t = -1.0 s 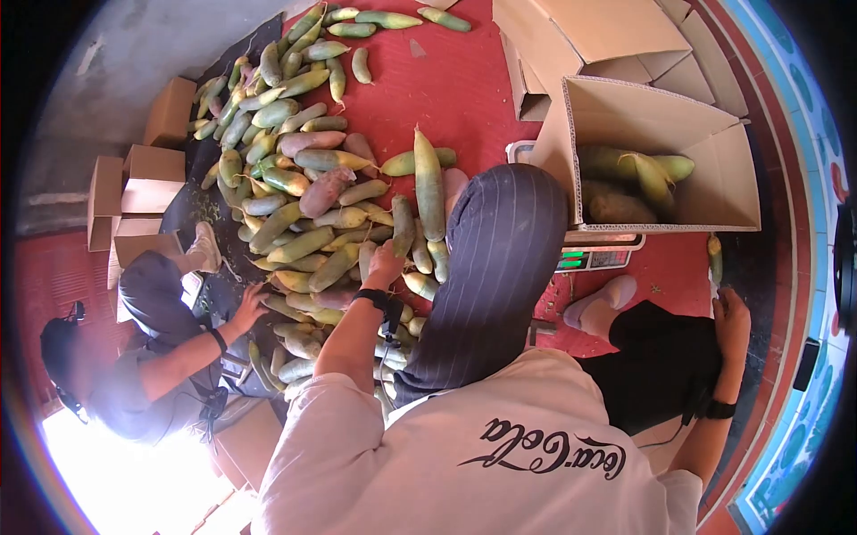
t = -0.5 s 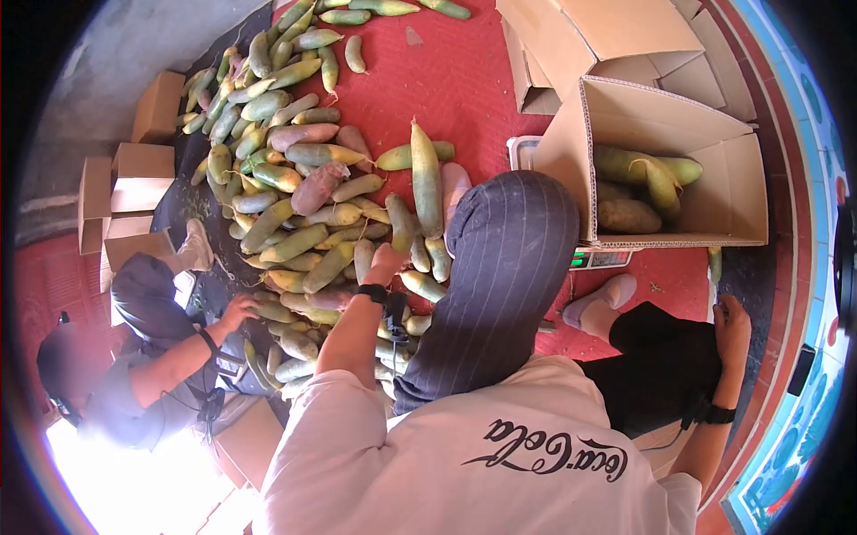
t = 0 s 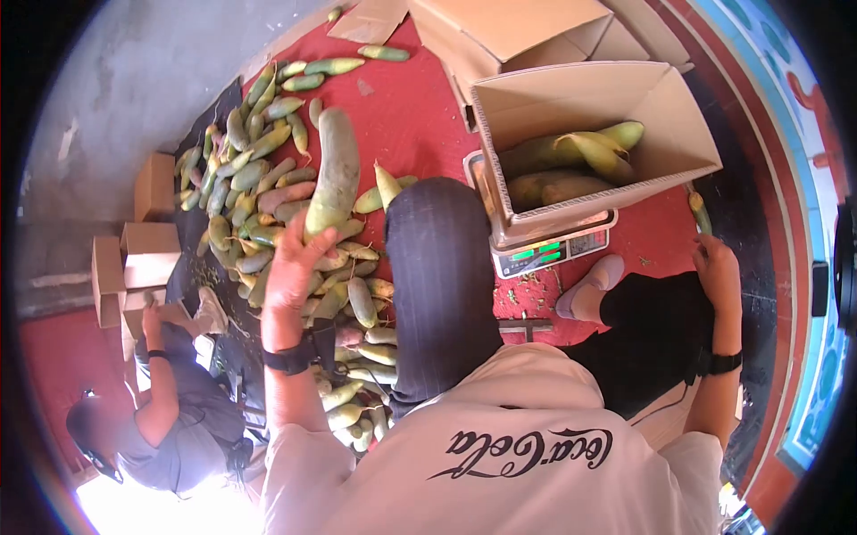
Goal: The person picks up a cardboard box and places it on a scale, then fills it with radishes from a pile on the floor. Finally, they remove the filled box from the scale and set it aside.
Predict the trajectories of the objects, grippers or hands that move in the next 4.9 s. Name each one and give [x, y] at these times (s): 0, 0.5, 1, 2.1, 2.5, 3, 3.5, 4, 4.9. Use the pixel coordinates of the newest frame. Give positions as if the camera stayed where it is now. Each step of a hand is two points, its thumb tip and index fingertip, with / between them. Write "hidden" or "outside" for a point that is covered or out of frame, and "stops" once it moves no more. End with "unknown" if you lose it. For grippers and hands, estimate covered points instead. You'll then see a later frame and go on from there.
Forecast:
large curved pale green radish: [335, 171] [586, 145] hidden [589, 183] stops
short yellow-green radish: [327, 260] [327, 260] [327, 260] [327, 260] [327, 260] [327, 260] [327, 260] [324, 259] [302, 166]
left hand: [338, 232]/[338, 213] [567, 171]/[575, 128] [499, 171]/[497, 144] [436, 167]/[438, 154] [322, 250]/[323, 249] [359, 285]/[357, 277] [371, 254]/[365, 244] [360, 259]/[354, 255] [254, 176]/[274, 184]

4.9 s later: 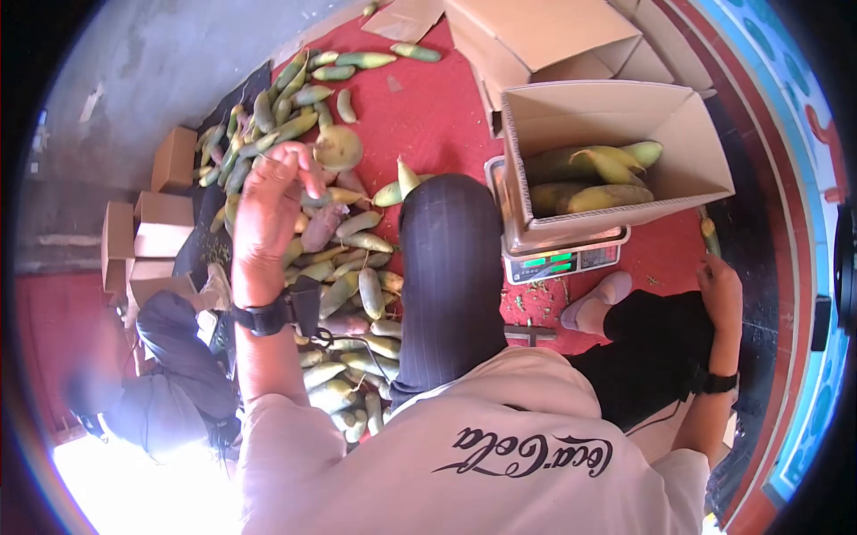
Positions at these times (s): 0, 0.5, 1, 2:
short yellow-green radish: [337, 147] [618, 180] [619, 191] hidden
left hand: [290, 151]/[307, 161] [574, 75]/[585, 97] [585, 114]/[592, 129] [504, 147]/[507, 147]

